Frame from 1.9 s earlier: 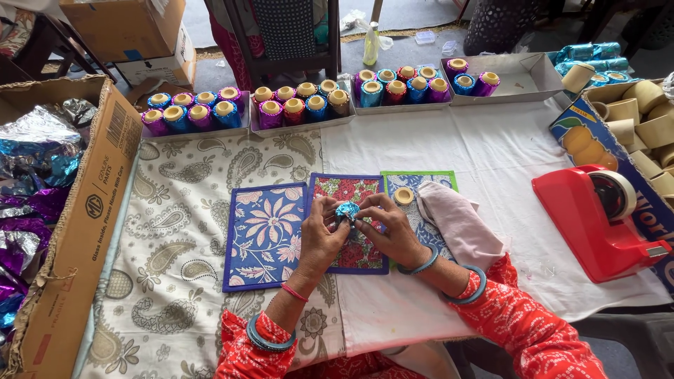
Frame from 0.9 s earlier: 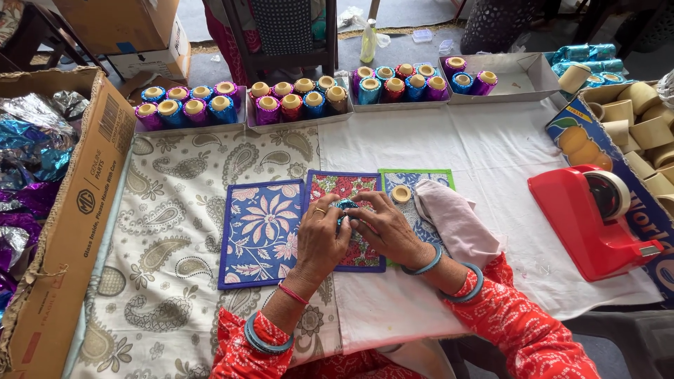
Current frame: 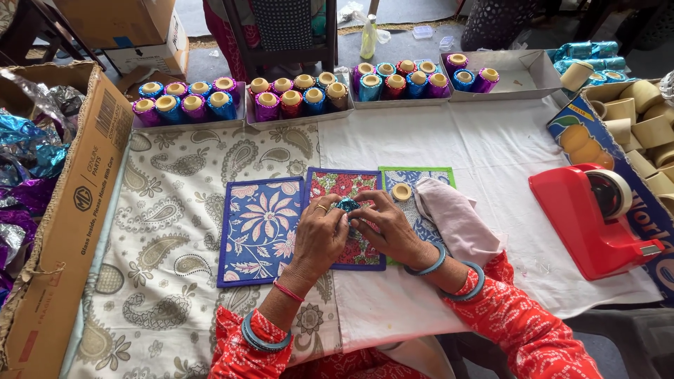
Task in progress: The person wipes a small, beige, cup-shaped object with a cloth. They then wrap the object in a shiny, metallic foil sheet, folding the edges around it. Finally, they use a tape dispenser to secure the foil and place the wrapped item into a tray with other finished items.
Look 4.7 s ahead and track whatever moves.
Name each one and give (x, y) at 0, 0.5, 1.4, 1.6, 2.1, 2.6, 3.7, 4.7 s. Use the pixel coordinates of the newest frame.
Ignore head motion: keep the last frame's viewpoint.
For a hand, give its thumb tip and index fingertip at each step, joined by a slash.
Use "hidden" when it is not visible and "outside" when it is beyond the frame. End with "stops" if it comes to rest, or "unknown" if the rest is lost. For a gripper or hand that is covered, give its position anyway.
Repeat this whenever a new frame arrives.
round beige lid: (401, 192) (401, 192) (401, 192) (401, 192) (398, 192) hidden (354, 209) (340, 212)
left hand: (346, 217)/(342, 215) (346, 224)/(343, 221) (345, 221)/(340, 213) (342, 221)/(342, 210) (355, 231)/(347, 228) (354, 227)/(347, 213) (358, 234)/(338, 192) (358, 229)/(340, 198)
right hand: (354, 225)/(352, 215) (352, 226)/(352, 213) (354, 226)/(352, 218) (353, 227)/(352, 218) (379, 190)/(383, 182) (389, 200)/(392, 187) (353, 220)/(346, 196) (345, 221)/(337, 209)

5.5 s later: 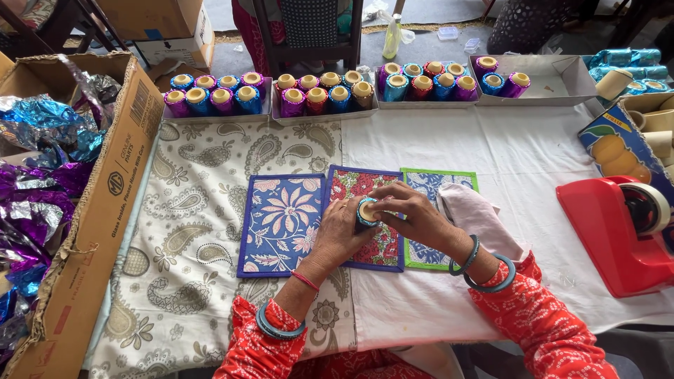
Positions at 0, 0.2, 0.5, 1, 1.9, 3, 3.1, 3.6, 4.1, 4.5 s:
round beige lid: (369, 211) (369, 211) (371, 212) (372, 212) (374, 212) (393, 209) (397, 209) (388, 208) (383, 211) (379, 212)
left hand: (380, 231)/(365, 198) (381, 231)/(362, 197) (380, 232)/(362, 197) (380, 232)/(362, 201) (373, 232)/(362, 201) (360, 216)/(363, 203) stops
right hand: (377, 220)/(367, 210) (377, 220)/(370, 212) (376, 222)/(370, 213) (376, 223)/(370, 214) (372, 230)/(369, 219) (379, 220)/(378, 205) (379, 225)/(377, 200) (376, 231)/(376, 191) (373, 232)/(371, 196) (369, 234)/(368, 197)

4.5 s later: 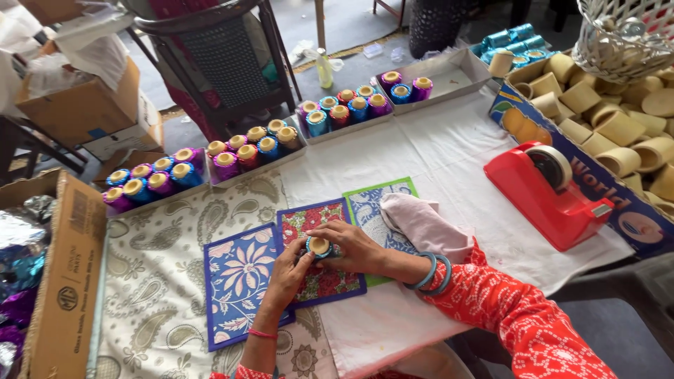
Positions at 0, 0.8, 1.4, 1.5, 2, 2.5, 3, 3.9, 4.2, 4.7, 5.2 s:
blue foil-wrapped cup: (319, 247) (322, 240) (329, 227) (332, 225) (390, 140) (417, 55) (414, 68) (411, 77) (409, 74) (408, 81) (408, 81)
round beige lid: (318, 244) (322, 236) (332, 217) (335, 215) (394, 132) (422, 50) (416, 63) (411, 73) (408, 70) (408, 76) (408, 76)
left hand: (312, 252)/(313, 241) (303, 249)/(305, 233) (313, 257)/(310, 238) (314, 257)/(311, 238) (317, 259)/(315, 242) (323, 262)/(320, 249) (328, 271)/(325, 258) (328, 275)/(325, 260) (328, 273)/(324, 259) (322, 268)/(320, 254) (320, 264)/(318, 250)
right hand: (320, 266)/(306, 233) (318, 263)/(308, 220) (326, 237)/(324, 206) (327, 235)/(326, 201) (379, 152)/(388, 125) (404, 61)/(422, 45) (401, 73)/(416, 57) (407, 81)/(411, 63) (408, 80)/(410, 64) (416, 89)/(427, 72) (410, 90)/(422, 77)

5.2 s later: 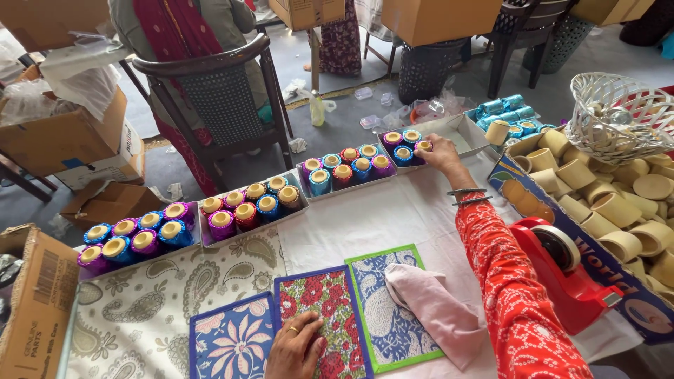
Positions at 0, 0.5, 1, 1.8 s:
pale pink cloth: (434, 308) (434, 308) (423, 299) (391, 269)
left hand: (321, 341)/(318, 323) (321, 333)/(319, 317) (321, 340)/(319, 323) (297, 337)/(293, 323)
right hand: (415, 151)/(426, 138) (420, 263)/(415, 235) (416, 288)/(404, 263) (382, 273)/(376, 254)

